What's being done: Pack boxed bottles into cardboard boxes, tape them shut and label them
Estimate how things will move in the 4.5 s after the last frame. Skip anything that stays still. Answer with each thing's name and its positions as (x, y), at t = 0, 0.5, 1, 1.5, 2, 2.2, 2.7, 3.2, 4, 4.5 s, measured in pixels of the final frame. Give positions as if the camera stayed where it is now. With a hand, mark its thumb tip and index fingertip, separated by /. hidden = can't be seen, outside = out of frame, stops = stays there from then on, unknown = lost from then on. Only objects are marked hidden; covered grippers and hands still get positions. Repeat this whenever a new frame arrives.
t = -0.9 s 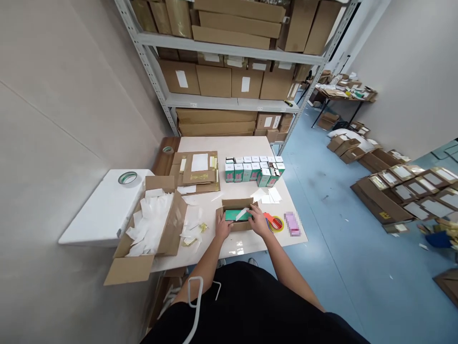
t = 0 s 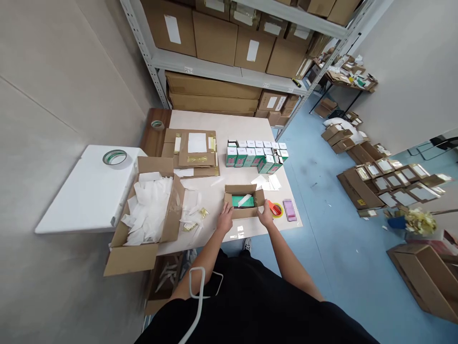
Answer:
orange and blue tape dispenser: (275, 209) (275, 209) (275, 209) (275, 209) (275, 209) (274, 207) (270, 209) (262, 206) (245, 199) (245, 198)
left hand: (230, 221)/(234, 207) (232, 220)/(233, 208) (229, 207)/(227, 199) (230, 200)/(232, 184) (234, 210)/(230, 196) (236, 213)/(230, 196) (238, 215)/(229, 196) (239, 216)/(232, 196) (237, 209)/(234, 196) (245, 184)/(242, 192)
right hand: (258, 211)/(264, 199) (250, 219)/(251, 207) (255, 204)/(257, 206) (254, 202)/(259, 199) (260, 202)/(263, 193) (267, 205)/(270, 198) (266, 216)/(269, 208) unknown

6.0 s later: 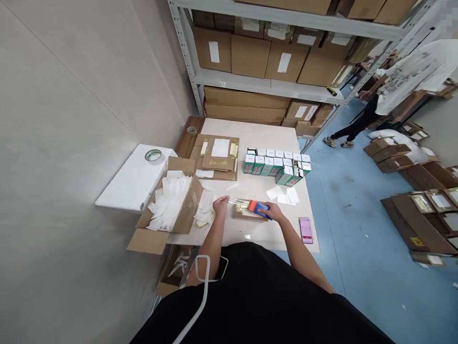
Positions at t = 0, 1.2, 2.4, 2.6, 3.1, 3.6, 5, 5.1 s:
small brown cardboard box: (249, 211) (249, 211) (254, 208) (254, 208) (253, 208) (239, 206) (250, 201) (250, 201)
orange and blue tape dispenser: (258, 208) (255, 207) (268, 209) (276, 210) (283, 212) (261, 208) (271, 204) (272, 204)
left hand: (229, 196)/(228, 197) (232, 208)/(234, 210) (241, 204)/(241, 204) (242, 204)/(241, 203) (241, 203)/(240, 204) (226, 202)/(225, 202) (243, 194)/(242, 191) (243, 194)/(242, 191)
right hand: (259, 210)/(264, 210) (254, 209)/(261, 209) (270, 212)/(276, 210) (277, 211)/(284, 211) (283, 213)/(290, 214) (261, 209)/(268, 212) (269, 205)/(276, 205) (273, 205)/(280, 206)

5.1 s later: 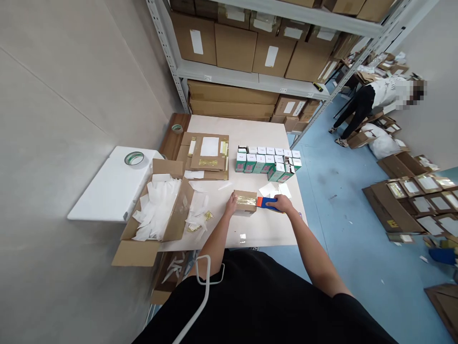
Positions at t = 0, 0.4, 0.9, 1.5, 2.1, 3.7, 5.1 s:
small brown cardboard box: (245, 202) (242, 203) (226, 199) (232, 204) (249, 209) (245, 208) (237, 204)
orange and blue tape dispenser: (267, 203) (271, 205) (244, 201) (236, 202) (259, 207) (277, 211) (241, 198)
left hand: (237, 195)/(235, 192) (234, 194)/(234, 191) (214, 192)/(211, 193) (225, 195)/(221, 189) (240, 201)/(235, 197) (233, 201)/(231, 199) (230, 195)/(225, 192)
right hand: (267, 204)/(275, 205) (271, 205)/(278, 206) (244, 202)/(250, 204) (236, 203)/(243, 202) (257, 210)/(263, 207) (276, 212)/(283, 214) (239, 201)/(247, 197)

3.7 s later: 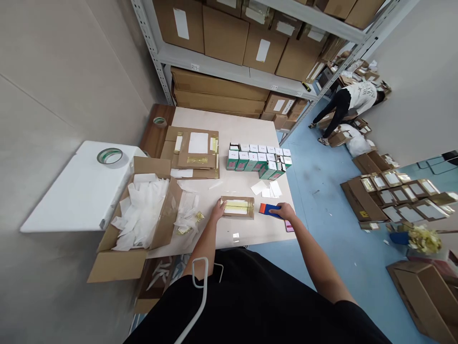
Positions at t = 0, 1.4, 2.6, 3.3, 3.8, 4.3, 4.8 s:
small brown cardboard box: (238, 207) (230, 204) (232, 202) (231, 201) (231, 202) (233, 203) (240, 192)
orange and blue tape dispenser: (270, 209) (235, 197) (261, 202) (269, 206) (268, 216) stops
left hand: (225, 200)/(222, 198) (222, 195)/(216, 191) (223, 195)/(218, 191) (222, 194)/(217, 191) (222, 194)/(217, 191) (225, 192)/(223, 192) (230, 196)/(231, 191)
right hand: (269, 211)/(276, 212) (233, 201)/(241, 196) (261, 203)/(267, 202) (271, 212)/(273, 209) (259, 207)/(258, 205) (240, 198)/(244, 195) (249, 203)/(253, 193)

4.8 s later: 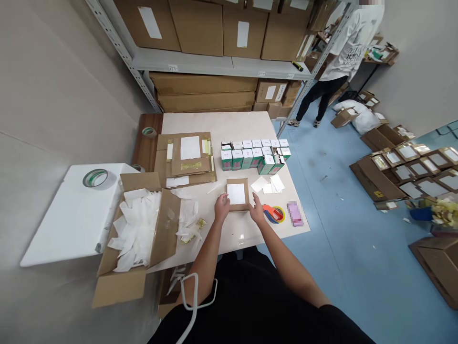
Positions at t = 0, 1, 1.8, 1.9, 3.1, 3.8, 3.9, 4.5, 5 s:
white shipping label: (259, 184) (258, 184) (258, 184) (258, 183) (268, 188) stops
left hand: (229, 199)/(229, 194) (242, 210)/(233, 199) (256, 192)/(252, 183) (257, 192)/(252, 185) (261, 185)/(263, 179) (268, 192)/(269, 185) (268, 192)/(269, 185) (268, 193)/(267, 185) (265, 195)/(267, 187)
right hand: (249, 204)/(253, 193) (256, 190)/(257, 184) (270, 191)/(278, 186) (271, 191)/(277, 186) (280, 193)/(280, 182) (282, 188)/(285, 187) (282, 187)/(283, 187) (280, 186)/(282, 182) (271, 191)/(274, 180)

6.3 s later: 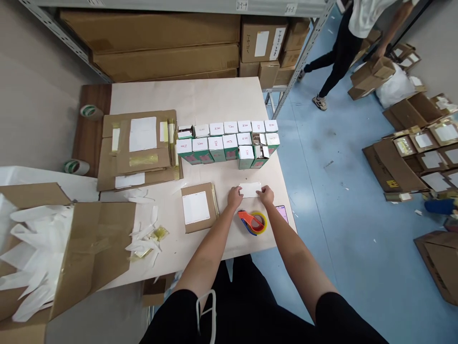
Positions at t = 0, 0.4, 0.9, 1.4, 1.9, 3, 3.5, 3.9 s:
white shipping label: (250, 190) (250, 192) (241, 199) (242, 203) (246, 215) (191, 220) (194, 220) (210, 251)
white paper slip: (250, 190) (252, 191) (261, 200) (282, 203) (268, 223) (263, 236) stops
left hand: (241, 195)/(242, 189) (239, 194)/(241, 184) (247, 197)/(246, 195) (251, 199)/(248, 196) (235, 200)/(239, 192) (202, 234)/(201, 217) (205, 232)/(200, 213) (216, 246)/(219, 231)
right hand: (258, 192)/(261, 192) (263, 192)/(263, 194) (271, 198)/(274, 199) (290, 203)/(291, 209) (263, 214)/(264, 212) (220, 243)/(220, 236) (221, 243)/(222, 238) (221, 254)/(221, 247)

